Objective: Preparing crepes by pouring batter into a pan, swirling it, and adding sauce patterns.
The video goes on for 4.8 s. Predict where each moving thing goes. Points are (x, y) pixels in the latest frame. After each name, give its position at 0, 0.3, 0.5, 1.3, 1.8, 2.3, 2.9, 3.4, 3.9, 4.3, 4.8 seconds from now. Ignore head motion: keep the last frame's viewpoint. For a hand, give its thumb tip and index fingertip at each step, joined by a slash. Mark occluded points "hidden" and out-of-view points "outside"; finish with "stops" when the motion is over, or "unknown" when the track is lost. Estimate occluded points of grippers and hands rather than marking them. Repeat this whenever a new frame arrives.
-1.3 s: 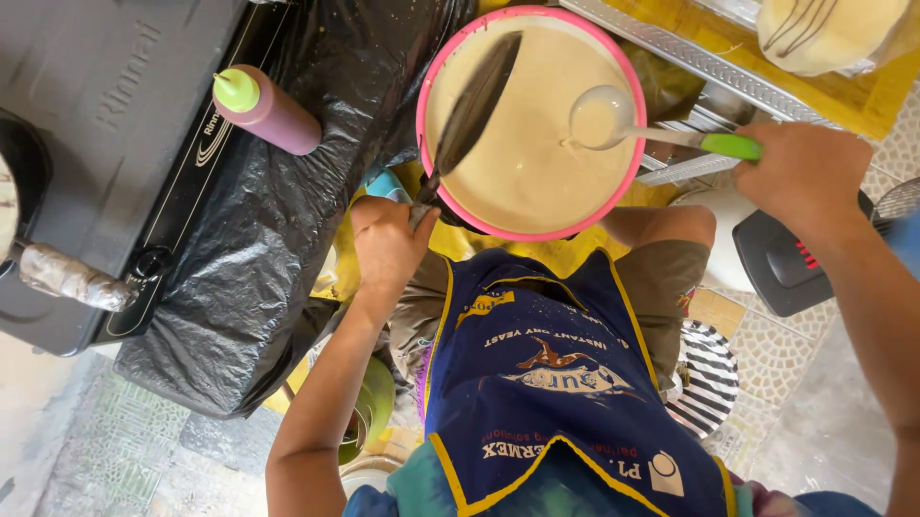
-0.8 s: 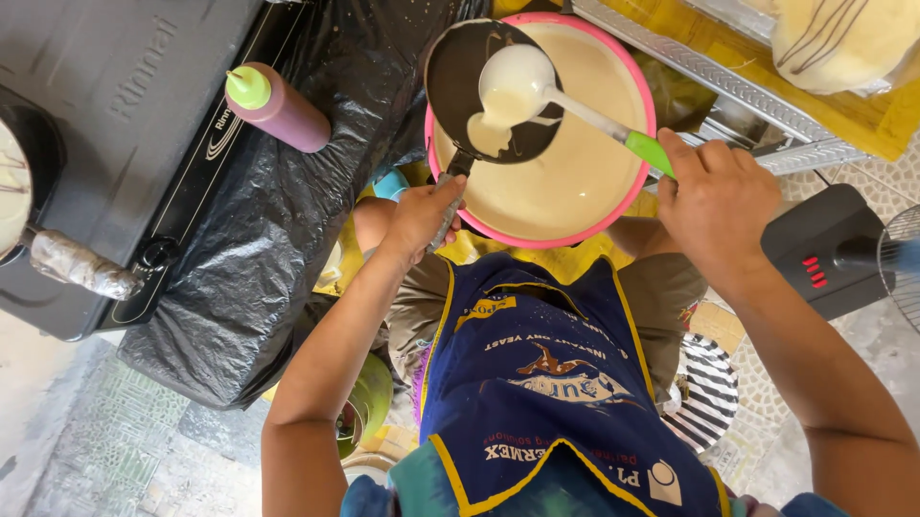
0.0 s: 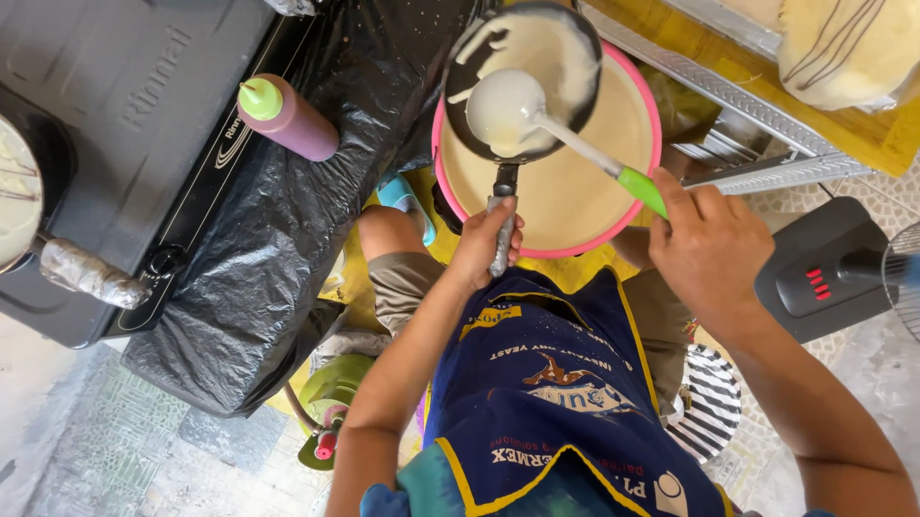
small black frying pan with gray handle: (523, 82) (553, 133) (569, 133) (531, 130) (555, 137) (555, 122) (523, 96) outside outside outside outside
ladle with green handle: (575, 142) (609, 121) (609, 121) (656, 128) (630, 201) (607, 227) (608, 237) stops
left hand: (510, 202)/(518, 226) (518, 207)/(511, 236) (524, 228)/(515, 249) (493, 226)/(472, 247) (484, 222)/(445, 222) (475, 226)/(456, 225) (486, 216)/(466, 226) (353, 20)/(372, 56) outside outside (429, 143)/(471, 151)
right hand: (679, 205)/(657, 172) (673, 192)/(680, 149) (673, 191)/(683, 155) (707, 194)/(718, 165) (673, 240)/(668, 225) (631, 247)/(622, 233) (337, 18)/outside outside (808, 26)/(738, 10) outside outside

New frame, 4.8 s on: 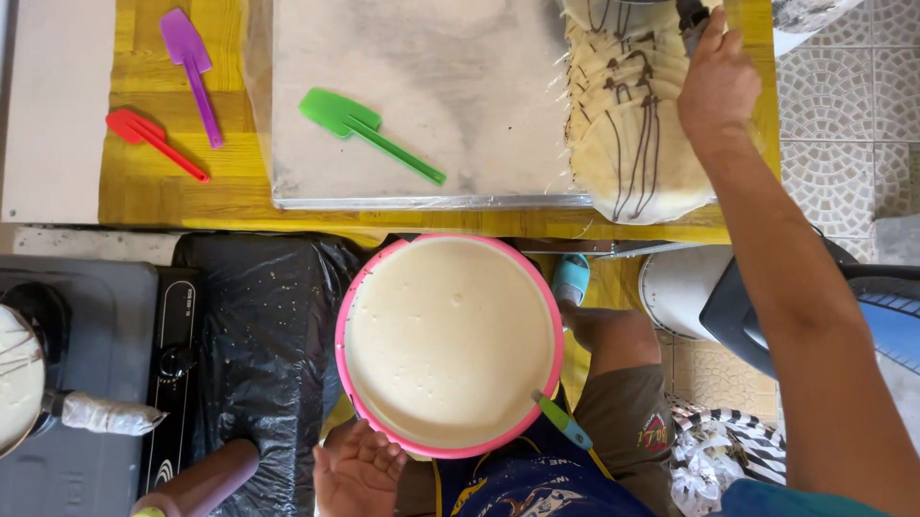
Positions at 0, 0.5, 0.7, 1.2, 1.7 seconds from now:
black frying pan with wrapped handle: (640, 6) (247, 301) outside outside (446, 451)
sauce squeeze bottle with green cap: (201, 484) (201, 484) (215, 477) (251, 458) (519, 444)
left hand: (324, 445)/(369, 421) (467, 453)/(418, 406) outside outside outside
right hand: (705, 78)/(726, 9) (457, 345)/(428, 383) outside (230, 510)/(225, 469) outside/(496, 433)

